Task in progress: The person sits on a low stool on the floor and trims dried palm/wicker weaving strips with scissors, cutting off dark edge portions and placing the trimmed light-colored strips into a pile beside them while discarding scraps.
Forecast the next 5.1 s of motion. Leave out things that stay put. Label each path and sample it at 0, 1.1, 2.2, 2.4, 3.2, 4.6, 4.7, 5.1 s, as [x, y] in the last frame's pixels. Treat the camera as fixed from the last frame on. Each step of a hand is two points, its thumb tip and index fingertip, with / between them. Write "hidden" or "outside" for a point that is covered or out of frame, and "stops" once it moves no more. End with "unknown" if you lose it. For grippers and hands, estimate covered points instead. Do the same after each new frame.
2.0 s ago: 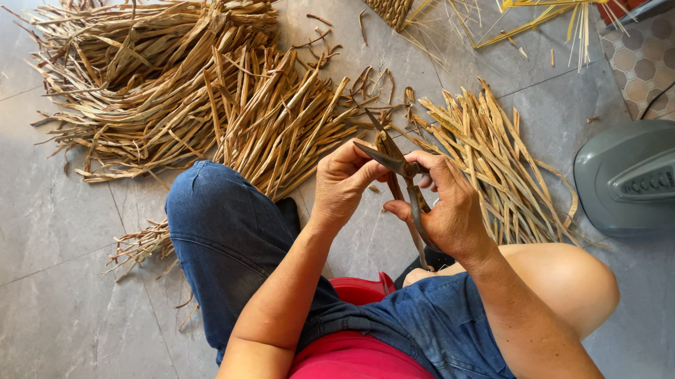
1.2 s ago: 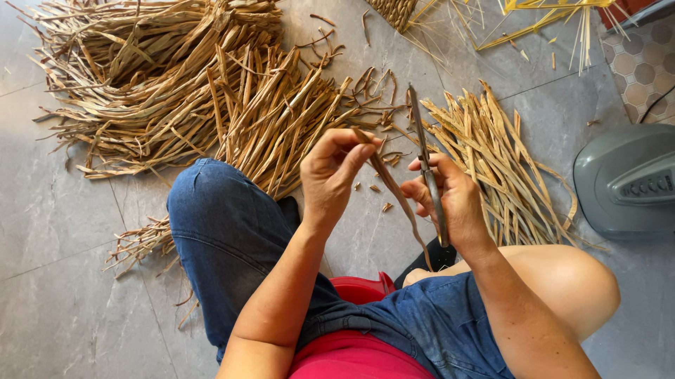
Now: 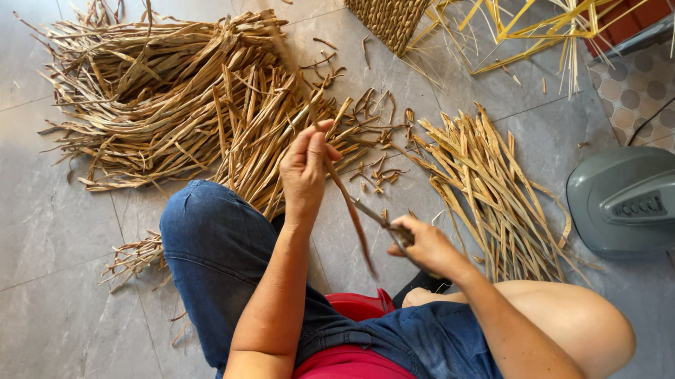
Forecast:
large metal scissors: [392, 232] [448, 161] [556, 180] [523, 163] [521, 120] [433, 174] [416, 182] [402, 187]
dried weaving strip: [327, 160] [400, 141] hidden hidden hidden hidden hidden hidden
dried weaving strip: hidden hidden [318, 154] [317, 156] [421, 171] [396, 233] [390, 232] [383, 232]
left hand: [322, 136]/[328, 121] [377, 173]/[382, 158] [324, 173]/[314, 158] [321, 177]/[317, 161] [413, 183]/[414, 179] [386, 179]/[386, 174] [374, 173]/[374, 168] [372, 171]/[369, 171]
right hand: [389, 252]/[395, 231] [437, 169]/[435, 172] [543, 196]/[562, 178] [512, 185]/[533, 164] [481, 141]/[504, 125] [400, 209]/[425, 162] [389, 219]/[412, 168] [380, 225]/[398, 175]

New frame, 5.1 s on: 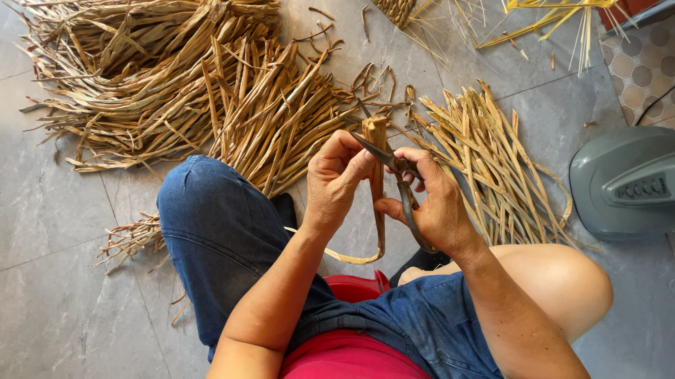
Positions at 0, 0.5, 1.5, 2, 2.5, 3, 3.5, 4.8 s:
large metal scissors: [401, 168] [399, 172] [460, 157] [628, 136] [587, 126] [508, 158] [488, 143] [553, 150]
dried weaving strip: [380, 216] [376, 220] [410, 163] [458, 144] [390, 192] [391, 145] [400, 165] [572, 176]
left hand: [368, 151]/[365, 151] [370, 148]/[370, 149] [397, 163]/[404, 169] [312, 118]/[326, 107] [258, 107]/[279, 83] [379, 174]/[392, 169] [380, 189]/[386, 185] [399, 235]/[408, 216]
right hand: [377, 208]/[396, 155] [377, 204]/[391, 167] [430, 152]/[448, 129] [579, 131]/[598, 122] [554, 150]/[589, 136] [484, 172]/[494, 137] [469, 166]/[473, 142] [566, 165]/[561, 141]

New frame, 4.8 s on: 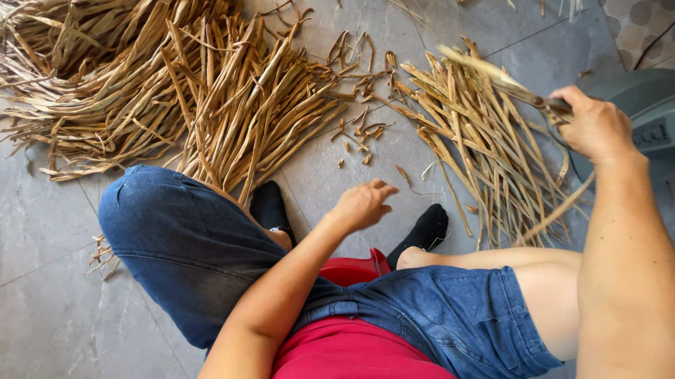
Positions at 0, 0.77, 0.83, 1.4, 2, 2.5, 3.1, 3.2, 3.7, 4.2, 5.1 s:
large metal scissors: [543, 105] [503, 109] [489, 113] [522, 41] [462, 87] [396, 121] [392, 131] [390, 131] [397, 122] [413, 123] [446, 93]
dried weaving strip: hidden hidden hidden [392, 106] [401, 152] [368, 159] [370, 167] [368, 167] [389, 143] [363, 119] [354, 121]
left hand: [389, 211]/[396, 190] [301, 139]/[287, 120] [303, 141]/[290, 125] [393, 121]/[401, 124] [397, 141]/[406, 138] [358, 114]/[361, 109] [363, 116]/[362, 112] [360, 116]/[360, 112] [380, 143]/[377, 132] [347, 110]/[349, 96] [353, 128]/[358, 122]
right hand: [558, 121]/[552, 95] [522, 134]/[518, 101] [511, 135]/[501, 102] [479, 75]/[506, 44] [414, 128]/[431, 83] [374, 170]/[397, 111] [369, 165]/[382, 130] [368, 164]/[379, 128] [386, 136]/[382, 131] [381, 154]/[395, 127] [419, 120]/[436, 92]

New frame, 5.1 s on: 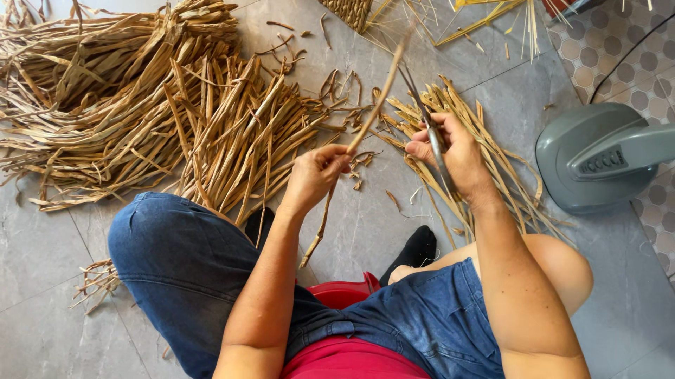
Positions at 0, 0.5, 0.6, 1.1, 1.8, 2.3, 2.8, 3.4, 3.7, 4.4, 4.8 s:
large metal scissors: [431, 126] [425, 122] [419, 126] [444, 131] [488, 130] [449, 150] [457, 120] [391, 167] [403, 175] [379, 173] [378, 178]
dried weaving strip: [350, 151] [331, 143] [337, 130] [430, 137] hidden hidden hidden hidden hidden hidden hidden
dried weaving strip: hidden hidden hidden hidden hidden [260, 154] [402, 164] [374, 178] [359, 194] [360, 197] [353, 201]
left hand: [349, 157]/[353, 152] [332, 148]/[329, 144] [337, 139]/[333, 130] [407, 205]/[416, 183] [275, 153]/[252, 135] [273, 152]/[268, 153] [390, 173]/[397, 166] [362, 168]/[366, 150] [350, 159]/[355, 157] [356, 160]/[349, 163] [352, 158]/[347, 161]
right hand: [409, 149]/[422, 125] [406, 134]/[412, 134] [404, 138]/[406, 141] [424, 144]/[434, 130] [477, 145]/[492, 127] [437, 168]/[448, 143] [428, 138]/[443, 123] [374, 196]/[381, 171] [372, 197]/[386, 164] [357, 206]/[381, 165] [360, 204]/[376, 173]

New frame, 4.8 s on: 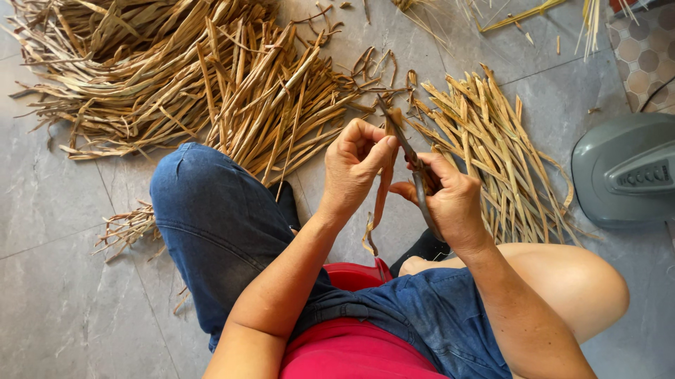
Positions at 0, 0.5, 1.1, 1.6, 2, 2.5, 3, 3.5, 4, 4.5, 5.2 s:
large metal scissors: [413, 163] [429, 149] [485, 142] [375, 223] [417, 173] [427, 145] [387, 167] [549, 129] [577, 201] [609, 166] [507, 133]
dried weaving strip: [384, 184] [424, 170] [432, 185] [329, 163] [331, 184] [338, 213] [359, 210] [530, 119] [567, 182] hidden hidden
left hand: [390, 139]/[384, 142] [445, 197]/[448, 187] [403, 147]/[413, 156] [308, 98]/[317, 85] [332, 106]/[344, 97] [379, 135]/[390, 130] [368, 123]/[386, 114] [366, 124]/[370, 108] [357, 144]/[358, 137] [302, 141]/[281, 128] [366, 133]/[360, 132]
right hand: [391, 188]/[412, 158] [431, 161]/[415, 155] [430, 178]/[446, 147] [379, 250]/[368, 230] [402, 199]/[411, 161] [411, 161]/[414, 147] [370, 193]/[376, 168] [511, 123]/[529, 111] [594, 183]/[589, 179] [610, 142]/[629, 145] [469, 156]/[492, 138]

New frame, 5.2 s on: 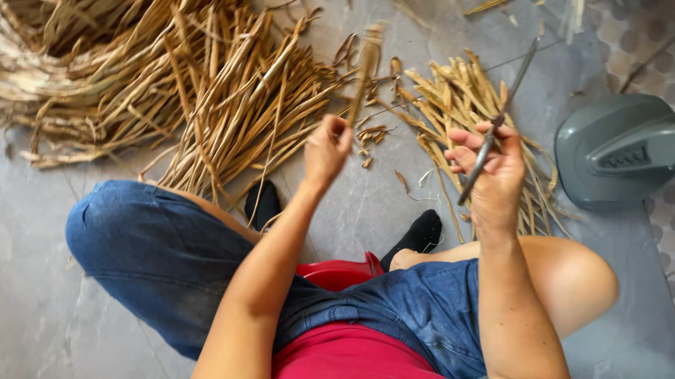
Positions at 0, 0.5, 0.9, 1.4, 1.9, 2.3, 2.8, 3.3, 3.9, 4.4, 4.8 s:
large metal scissors: [496, 124] [523, 130] [492, 141] [497, 135] [516, 137] [492, 137] [457, 144] [405, 157] [402, 157] [424, 140] [563, 121]
dried weaving strip: [350, 118] [432, 173] [432, 173] [430, 170] [431, 181] [417, 165] [384, 166] [373, 167] [372, 170] [384, 154] [421, 150]
left hand: [351, 127]/[345, 126] [419, 182]/[423, 169] [422, 177]/[430, 174] [419, 174]/[426, 172] [430, 189]/[427, 175] [423, 170]/[412, 161] [390, 141]/[390, 135] [376, 129]/[373, 113] [379, 131]/[375, 111] [403, 140]/[404, 120] [419, 157]/[437, 164]
right hand: [458, 149]/[481, 129] [473, 152]/[494, 130] [446, 167]/[470, 135] [451, 157]/[481, 126] [465, 171]/[484, 134] [442, 166]/[473, 133] [415, 170]/[446, 137] [377, 195]/[407, 146] [379, 188]/[407, 153] [390, 166]/[404, 146] [508, 128]/[521, 115]

